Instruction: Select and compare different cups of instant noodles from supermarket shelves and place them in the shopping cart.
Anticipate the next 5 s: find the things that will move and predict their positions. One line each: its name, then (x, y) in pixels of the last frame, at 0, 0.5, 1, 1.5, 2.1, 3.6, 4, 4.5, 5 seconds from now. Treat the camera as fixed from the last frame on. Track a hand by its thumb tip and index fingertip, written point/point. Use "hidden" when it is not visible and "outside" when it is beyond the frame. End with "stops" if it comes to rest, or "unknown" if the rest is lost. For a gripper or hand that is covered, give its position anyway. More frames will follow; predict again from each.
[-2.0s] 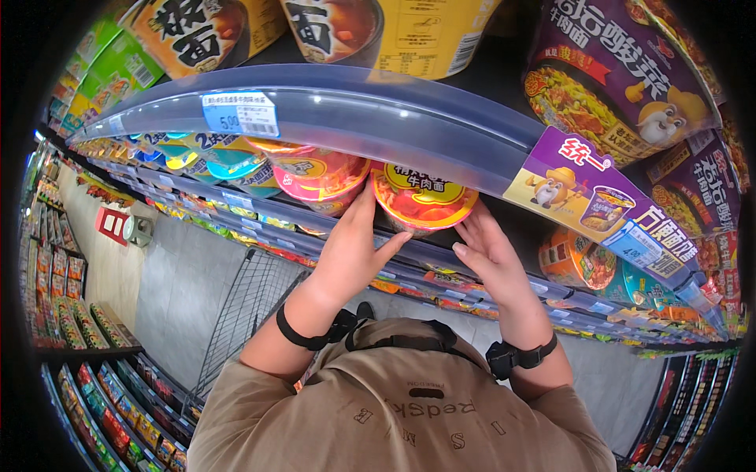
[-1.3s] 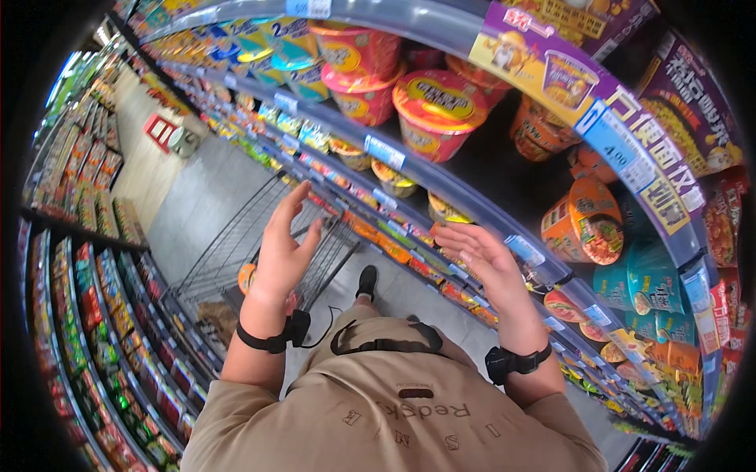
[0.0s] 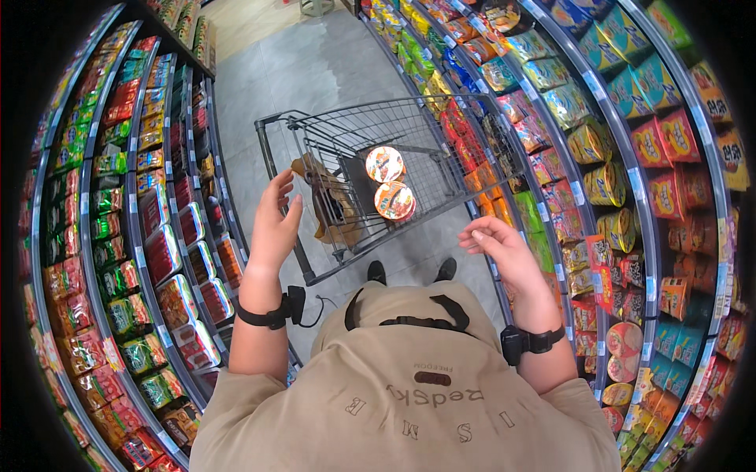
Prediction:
orange instant noodle cup: (385, 164) (385, 164) (385, 164) (383, 171) (385, 160) (496, 227) (574, 280) (608, 304) (640, 297)
left hand: (298, 193)/(291, 168) (315, 192)/(307, 170) (357, 181)/(351, 172) (368, 185)/(363, 182) (369, 170)/(365, 164) (480, 258)/(481, 165) (551, 300)/(581, 234) (589, 320)/(618, 264) (612, 309)/(639, 265)
right hand: (476, 230)/(467, 228) (457, 194)/(448, 195) (433, 165)/(428, 169) (402, 170)/(398, 175) (403, 160)/(398, 164) (497, 268)/(503, 231) (571, 313)/(562, 288) (598, 328)/(600, 310) (623, 338)/(634, 311)

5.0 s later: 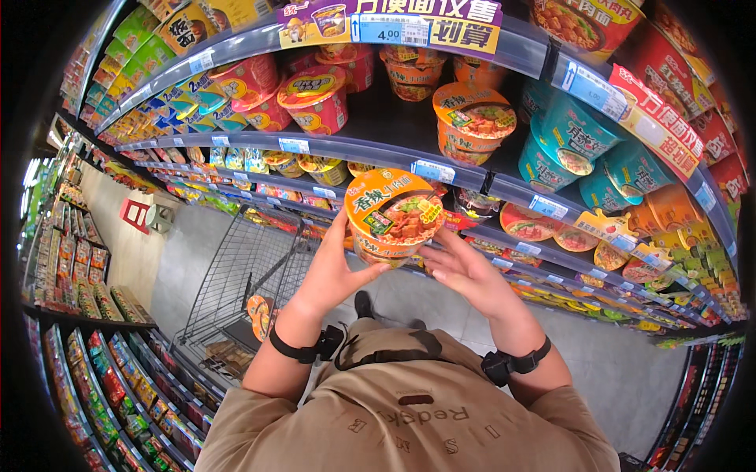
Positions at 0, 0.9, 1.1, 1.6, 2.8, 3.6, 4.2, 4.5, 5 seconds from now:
orange instant noodle cup: (393, 216) (385, 110) stops
left hand: (384, 265)/(352, 199) (389, 150)/(366, 102) (387, 151)/(363, 103) (371, 156)/(354, 107) (202, 327)/(188, 309) (199, 374)/(189, 364) (231, 350)/(226, 344) (262, 340)/(261, 339) (272, 339)/(274, 341)
right hand: (435, 271)/(432, 221) (407, 179)/(427, 123) (407, 178)/(426, 125) (420, 185)/(429, 141) (322, 302)/(328, 301) (231, 334)/(234, 332) (247, 306)/(251, 309) (267, 308)/(274, 317) (275, 323)/(283, 326)

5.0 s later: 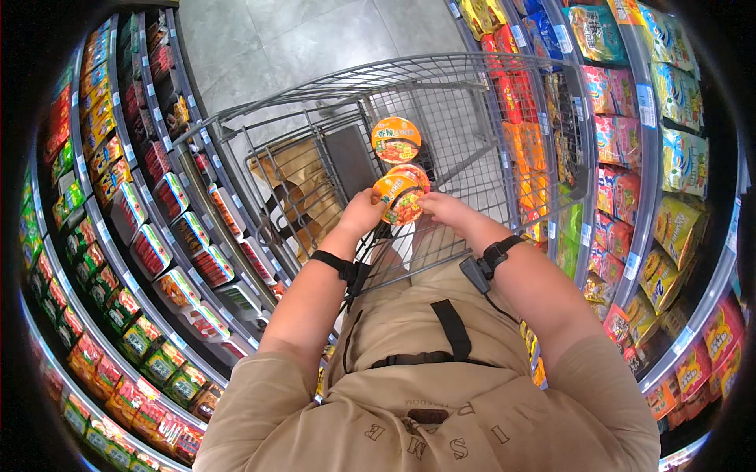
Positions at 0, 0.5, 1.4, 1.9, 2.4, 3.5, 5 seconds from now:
orange instant noodle cup: (398, 199) (389, 221) (400, 424) (508, 431) (568, 434) (636, 447) (650, 436)
left hand: (384, 201)/(377, 193) (359, 220)/(355, 200) (381, 443)/(362, 381) (478, 450)/(541, 399) (543, 447)/(595, 425) (629, 441)/(655, 432) (607, 427)/(632, 431)
right hand: (416, 199)/(413, 201) (416, 223)/(414, 226) (499, 433)/(472, 437) (525, 445)/(555, 410) (546, 441)/(567, 419) (598, 470)/(625, 447) (575, 434)/(585, 422)

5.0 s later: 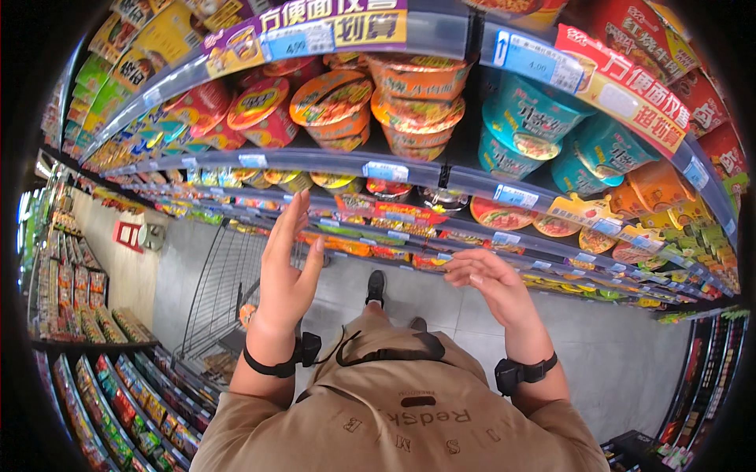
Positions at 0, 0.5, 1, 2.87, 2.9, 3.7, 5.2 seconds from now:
orange instant noodle cup: (248, 315) (248, 315) (248, 315) (249, 319) (249, 319) (232, 321) (237, 355)
left hand: (316, 239)/(298, 189) (250, 307)/(234, 275) (174, 375)/(161, 361) (258, 330)/(258, 330) (259, 330)/(258, 329) (231, 329)/(229, 326) (242, 364)/(217, 318)
right hand: (474, 274)/(456, 252) (415, 299)/(407, 291) (274, 339)/(279, 337) (259, 312)/(269, 308) (257, 311)/(268, 307) (246, 309)/(254, 301) (272, 365)/(277, 335)

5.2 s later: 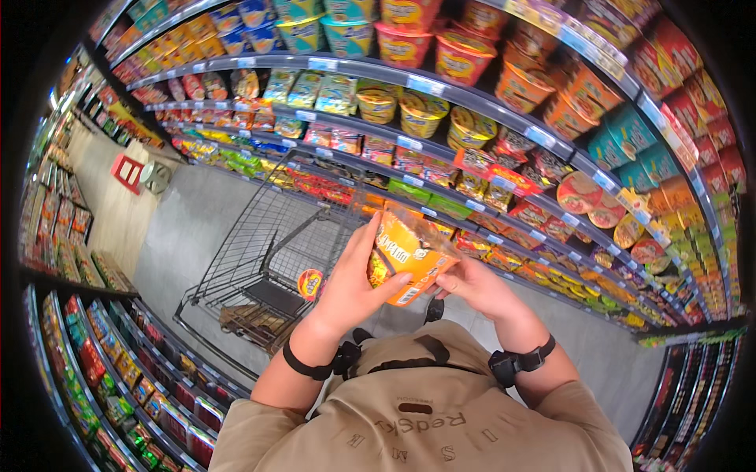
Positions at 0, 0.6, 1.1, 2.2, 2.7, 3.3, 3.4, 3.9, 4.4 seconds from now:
orange instant noodle cup: (409, 256) (552, 203) (552, 161) (538, 64) (540, 67) (541, 59) stops
left hand: (403, 273)/(377, 212) (531, 230)/(509, 164) (536, 205)/(508, 133) (515, 84)/(508, 50) (514, 81)/(510, 50) (484, 119)/(478, 76) (476, 135)/(471, 96) (423, 182)/(415, 142) (243, 296)/(218, 274)
right hand: (437, 277)/(427, 251) (566, 225)/(546, 204) (562, 194)/(552, 171) (555, 116)/(561, 85) (561, 125)/(562, 94) (571, 197)/(570, 186) (567, 205)/(569, 200) (543, 224)/(547, 225) (440, 242)/(440, 248)

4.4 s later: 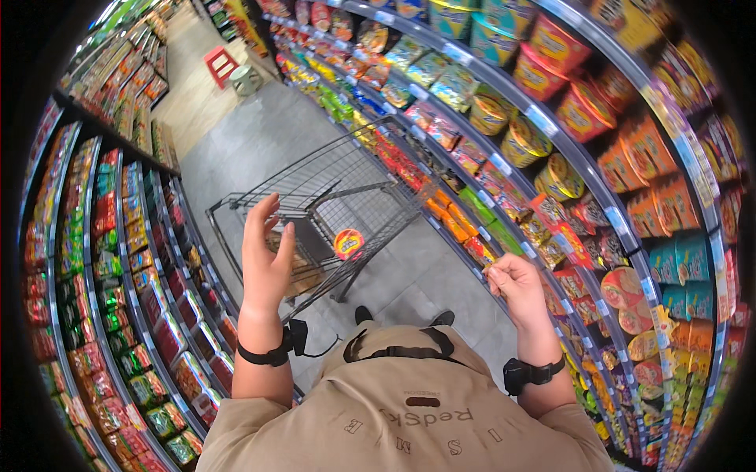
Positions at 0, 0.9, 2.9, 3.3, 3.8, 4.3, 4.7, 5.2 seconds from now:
pink instant noodle cup: (347, 244) (347, 244) (352, 244) (329, 226) (277, 234) (304, 261) (400, 255) (540, 240)
left hand: (291, 225)/(278, 194) (223, 270)/(212, 252) (340, 241)/(337, 240) (308, 223)/(305, 216) (281, 260)/(253, 208) (291, 263)/(298, 209) (384, 252)/(397, 197) (534, 232)/(533, 179)
right hand: (491, 267)/(488, 272) (363, 219)/(362, 231) (358, 243)/(368, 239) (342, 218)/(344, 224) (312, 206)/(308, 220) (350, 259)/(351, 256) (453, 275)/(430, 245) (554, 274)/(536, 237)

